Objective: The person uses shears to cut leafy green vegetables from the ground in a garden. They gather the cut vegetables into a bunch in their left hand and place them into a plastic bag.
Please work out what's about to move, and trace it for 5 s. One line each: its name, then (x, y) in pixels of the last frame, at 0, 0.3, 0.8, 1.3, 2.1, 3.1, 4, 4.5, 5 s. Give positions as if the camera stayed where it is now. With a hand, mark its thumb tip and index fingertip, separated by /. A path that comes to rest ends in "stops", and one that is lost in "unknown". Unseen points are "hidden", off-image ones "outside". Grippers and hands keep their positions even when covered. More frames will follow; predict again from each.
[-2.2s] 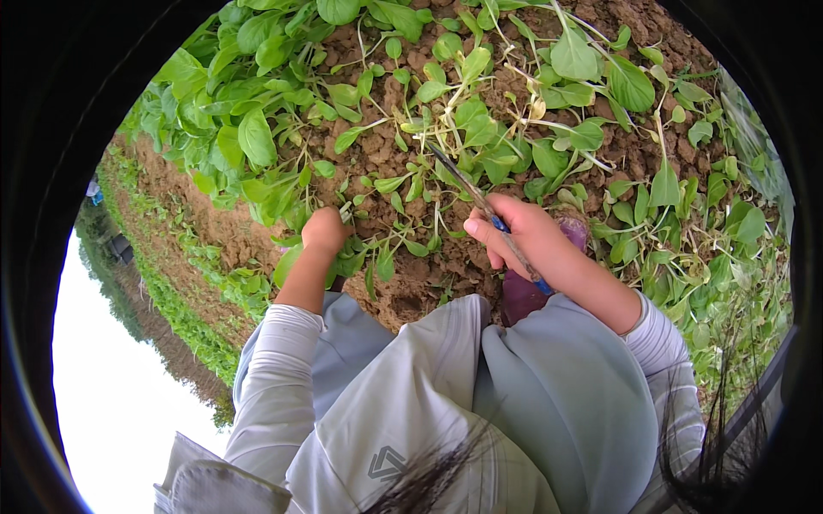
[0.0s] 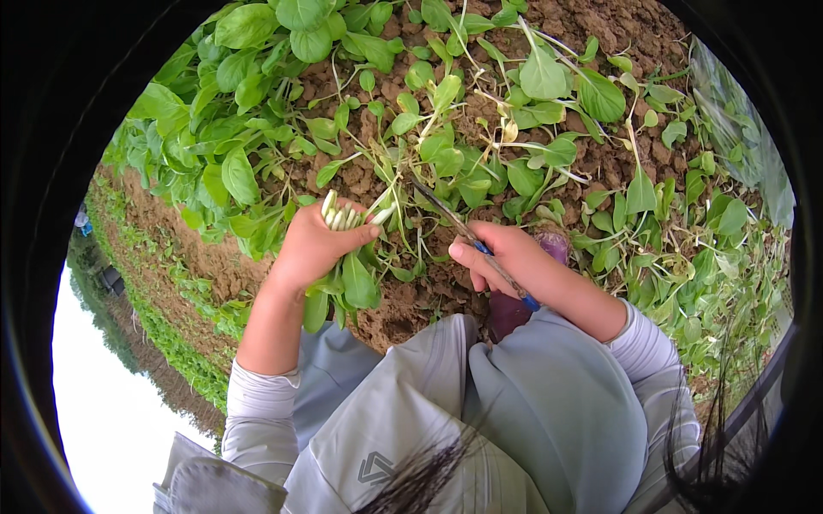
blue-handled metal shears: (473, 239) (470, 250) (469, 249) (468, 258) (466, 257) (468, 250) stops
bunch of leafy greens: (345, 254) (344, 262) (300, 252) (390, 265) (346, 265) (356, 288) (317, 259) (350, 290) (345, 295)
left hand: (375, 232)/(365, 220) (370, 240)/(361, 227) (313, 230)/(312, 220) (417, 243)/(398, 231) (361, 249)/(361, 226) (384, 259)/(377, 269) (341, 232)/(337, 226) (363, 278)/(347, 271) (362, 281)/(342, 276)
right hand: (447, 255)/(461, 259) (447, 263)/(467, 268) (449, 264)/(476, 265) (447, 275)/(478, 268) (445, 274)/(471, 279) (446, 263)/(461, 268) (438, 262)/(453, 269) (443, 257)/(452, 260) (441, 261)/(452, 262)

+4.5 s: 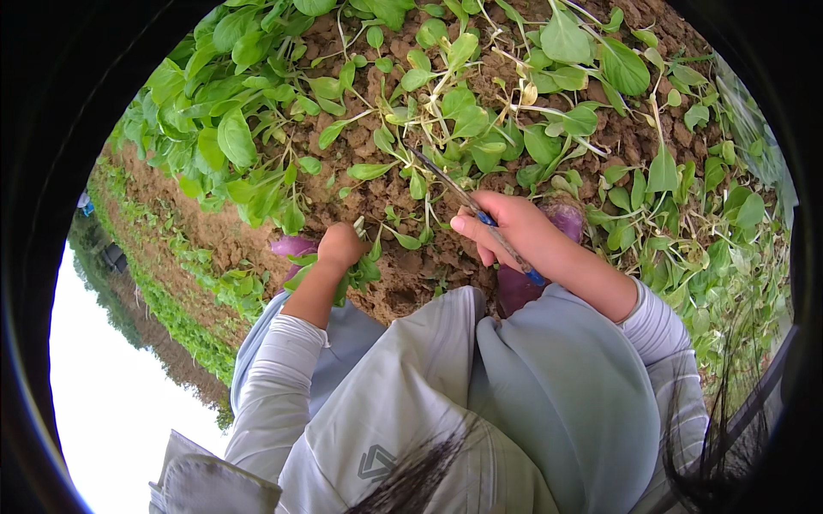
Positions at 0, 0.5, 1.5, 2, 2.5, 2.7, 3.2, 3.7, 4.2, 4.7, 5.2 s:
blue-handled metal shears: (480, 213) (476, 216) (464, 230) (467, 227) (474, 214) (479, 214) (476, 222) (461, 236) (464, 231) (467, 233) (476, 220)
bunch of leafy greens: (352, 260) (347, 264) (348, 239) (349, 241) (256, 208) (276, 207) (280, 213) (322, 245) (354, 249) (378, 251) (280, 211)
left hand: (366, 247)/(350, 239) (364, 250)/(344, 245) (379, 212)/(378, 197) (383, 217)/(378, 203) (264, 185)/(261, 178) (278, 189)/(276, 177) (267, 197)/(265, 190) (342, 211)/(340, 201) (378, 224)/(373, 210) (410, 222)/(404, 216) (281, 169)/(283, 164)
right hand: (451, 224)/(461, 229) (449, 228)/(460, 231) (441, 245)/(475, 250) (445, 239)/(477, 247) (452, 226)/(472, 235) (456, 227)/(474, 235) (453, 237)/(472, 239) (444, 255)/(461, 251) (445, 247)/(477, 245) (452, 252)/(482, 247) (455, 236)/(485, 242)

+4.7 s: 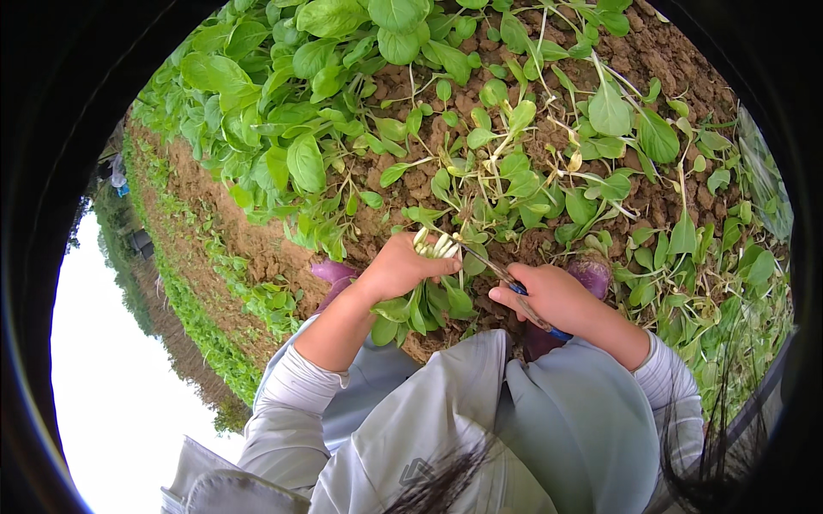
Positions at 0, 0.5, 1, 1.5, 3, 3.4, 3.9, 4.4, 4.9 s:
blue-handled metal shears: (508, 280) (517, 270) (516, 271) (513, 273) (512, 262) (514, 267) (514, 268) (503, 266) (504, 257)
bunch of leafy greens: (426, 287) (338, 236) (317, 223) (340, 217) (380, 186) (354, 129) (332, 179) (398, 233) (411, 233)
left hand: (458, 265)/(453, 258) (345, 197)/(346, 192) (290, 179)/(297, 182) (362, 190)/(339, 184) (384, 175)/(388, 158) (359, 120)/(360, 115) (353, 149)/(341, 145) (427, 208)/(420, 204) (438, 204)/(427, 197)
right hand: (493, 296)/(519, 294) (498, 282)/(522, 290) (499, 282)/(521, 289) (495, 287)/(520, 287) (496, 271)/(506, 286) (495, 276)/(512, 288) (494, 276)/(503, 281) (482, 274)/(492, 281) (485, 265)/(490, 278)

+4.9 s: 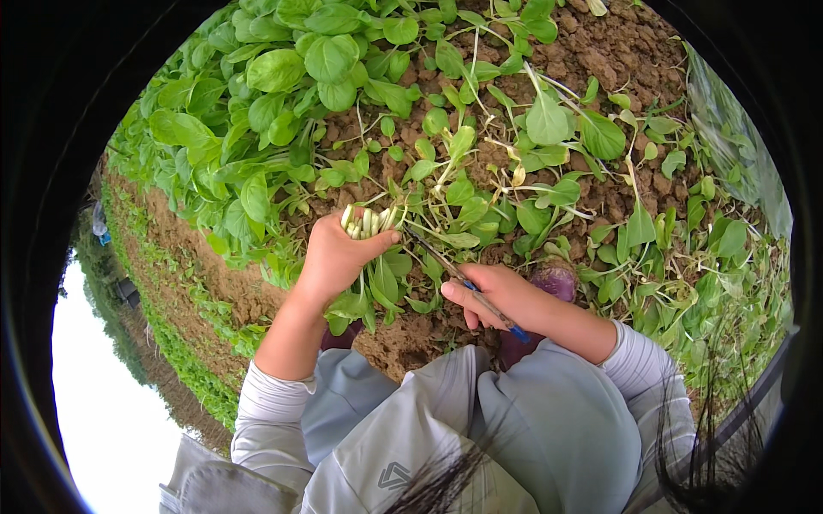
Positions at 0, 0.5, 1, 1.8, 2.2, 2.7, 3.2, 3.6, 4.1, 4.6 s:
blue-handled metal shears: (462, 278) (467, 277) (475, 272) (481, 270) (476, 268) (481, 275) (473, 272) (470, 260) (476, 258) (453, 164)
bunch of leafy greens: (370, 266) (372, 267) (298, 182) hidden hidden (285, 240) (368, 283) (379, 282) (373, 283) (397, 278)
left hand: (392, 236)/(382, 231) (405, 241)/(390, 235) (301, 170)/(305, 159) (306, 177)/(305, 168) (303, 170)/(303, 160) (290, 213)/(279, 198) (378, 242)/(378, 230) (398, 246)/(395, 237) (385, 247)/(383, 235) (397, 227)/(416, 201)
right hand: (442, 288)/(453, 299) (449, 289)/(460, 297) (458, 283)/(474, 294) (466, 281)/(477, 292) (460, 283)/(471, 290) (458, 287)/(467, 290) (447, 282)/(462, 282) (450, 272)/(469, 271) (453, 260)/(467, 274) (417, 196)/(432, 179)

